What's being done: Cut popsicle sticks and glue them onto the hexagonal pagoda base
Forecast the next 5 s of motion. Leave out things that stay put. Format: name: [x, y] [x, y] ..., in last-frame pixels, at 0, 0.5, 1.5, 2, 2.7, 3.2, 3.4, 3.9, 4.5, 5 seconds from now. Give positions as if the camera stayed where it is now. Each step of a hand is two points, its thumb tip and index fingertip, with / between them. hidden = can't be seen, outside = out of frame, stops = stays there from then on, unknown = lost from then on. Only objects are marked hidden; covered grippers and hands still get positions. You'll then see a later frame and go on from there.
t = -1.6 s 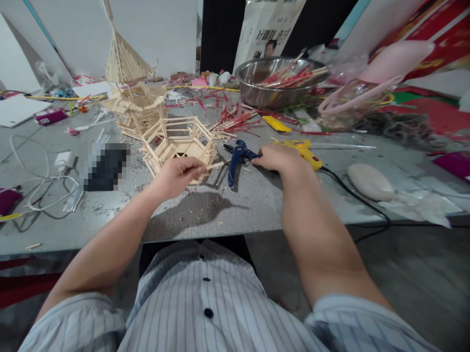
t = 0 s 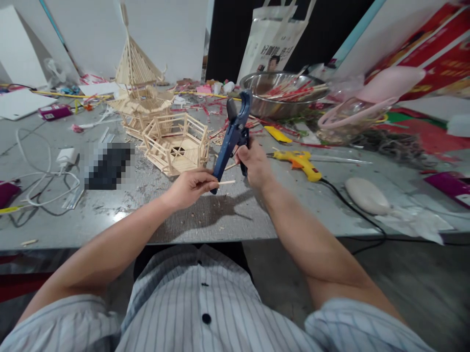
blue cutting pliers: [237, 131] [250, 133] [221, 152] [215, 158] [211, 163] [215, 159] [237, 143] [247, 137] [257, 143] [237, 147]
thin wooden stick: [222, 183] [220, 178] [196, 151] [196, 153] [200, 157] [195, 148] [202, 155] [223, 192] [229, 201] [200, 153]
left hand: [221, 183]/[217, 190] [220, 181]/[215, 188] [194, 153]/[194, 161] [198, 155]/[194, 165] [197, 162]/[193, 171] [195, 151]/[189, 161] [203, 159]/[197, 166] [223, 196]/[214, 200] [223, 199]/[223, 203] [199, 155]/[196, 164]
right hand: [235, 145]/[231, 149] [240, 156]/[224, 157] [223, 170]/[220, 153] [220, 176]/[215, 156] [218, 178]/[213, 159] [221, 178]/[214, 159] [224, 168]/[220, 158] [252, 146]/[223, 157] [226, 157]/[237, 128] [230, 164]/[230, 134]

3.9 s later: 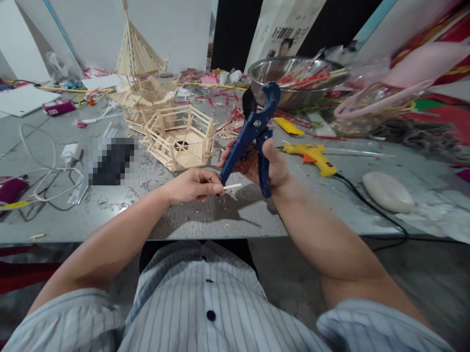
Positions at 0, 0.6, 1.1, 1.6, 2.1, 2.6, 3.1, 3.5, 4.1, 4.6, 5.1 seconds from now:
blue cutting pliers: [256, 128] [266, 135] [244, 140] [223, 156] [219, 161] stops
thin wooden stick: [228, 188] [235, 197] [204, 146] [212, 153] [211, 155] [212, 154] [212, 154] [212, 153] [213, 154] [213, 153] [215, 157]
left hand: [229, 192]/[219, 196] [229, 195]/[228, 199] [203, 148]/[200, 158] [212, 156]/[203, 165] [206, 160]/[199, 170] [205, 160]/[199, 170] [207, 160]/[200, 170] [212, 161]/[198, 167] [214, 161]/[199, 168] [213, 159]/[201, 171] [216, 162]/[200, 173]
right hand: [261, 138]/[229, 150] [232, 150]/[244, 119] [236, 158]/[237, 126] [225, 174]/[218, 147] [223, 176]/[215, 155] [223, 177]/[215, 156] [223, 176]/[216, 158] [225, 174]/[216, 158] [222, 173]/[220, 162] [221, 173]/[217, 156] [221, 175]/[214, 157]

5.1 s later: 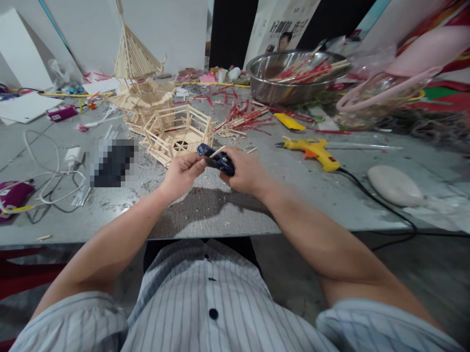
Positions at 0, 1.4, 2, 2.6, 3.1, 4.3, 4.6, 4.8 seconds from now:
blue cutting pliers: [217, 159] [217, 160] [217, 160] [218, 162] [218, 161] [258, 155] stops
thin wooden stick: [212, 155] [214, 154] [213, 156] [213, 157] [213, 159] [209, 164] stops
left hand: [213, 161]/[199, 173] [218, 166]/[205, 170] [213, 163]/[205, 173] [215, 164]/[206, 174] [217, 165]/[203, 175] [203, 166]/[200, 175] stops
right hand: [221, 174]/[213, 156] [222, 173]/[220, 163] [222, 174]/[215, 158] [222, 174]/[217, 162] [223, 174]/[214, 158] [212, 164]/[205, 160] [209, 166]/[212, 167] [210, 167]/[213, 169]

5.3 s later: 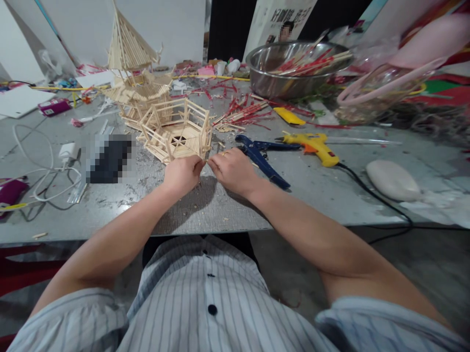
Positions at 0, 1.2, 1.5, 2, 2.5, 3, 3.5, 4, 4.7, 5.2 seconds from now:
thin wooden stick: [206, 161] [204, 157] [192, 142] [182, 145] stops
left hand: [200, 163]/[197, 171] [194, 157]/[200, 145] [155, 135]/[165, 118] [174, 153]/[172, 147] [173, 153]/[173, 140] [175, 150]/[172, 147] stops
right hand: [207, 162]/[210, 167] [209, 157]/[207, 159] [199, 141]/[196, 143] [196, 142]/[192, 144] [197, 142]/[193, 143] [197, 143]/[193, 144] [194, 146]/[189, 135] [192, 146]/[193, 141] stops

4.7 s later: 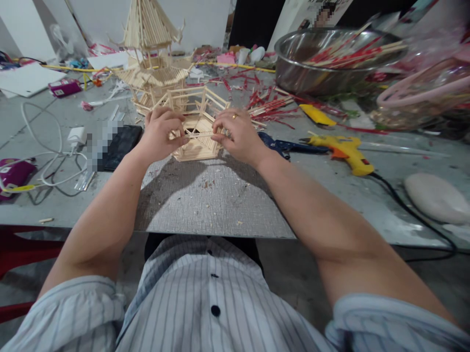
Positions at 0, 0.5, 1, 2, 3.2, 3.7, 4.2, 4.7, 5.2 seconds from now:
left hand: [187, 140]/[182, 138] [187, 141]/[183, 138] [191, 142]/[190, 133] [198, 135]/[193, 143] [197, 135]/[197, 141] [198, 134]/[193, 142] [197, 141]/[200, 133] [168, 130]/[170, 128] [174, 143]/[178, 128]
right hand: [208, 137]/[209, 135] [207, 136]/[208, 135] [208, 135]/[206, 132] [210, 135]/[209, 135] [210, 137]/[209, 134] [208, 135]/[208, 133] [210, 137]/[207, 133] [210, 141]/[208, 127] [244, 117]/[235, 118]

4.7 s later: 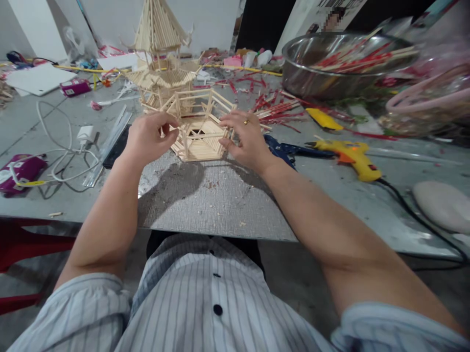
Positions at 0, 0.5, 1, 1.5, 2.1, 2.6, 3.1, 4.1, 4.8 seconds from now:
left hand: [175, 130]/[178, 128] [181, 143]/[185, 128] [181, 139]/[183, 124] [169, 140]/[170, 147] [183, 148]/[175, 156] [189, 138]/[184, 150] [180, 145]/[174, 153] [180, 142]/[181, 145] [195, 144]/[196, 131]
right hand: [216, 142]/[214, 128] [251, 119]/[242, 120] [235, 132]/[233, 132] [225, 138]/[226, 139] [223, 140]/[225, 137] [222, 145]/[215, 143] [218, 149]/[210, 146] unknown

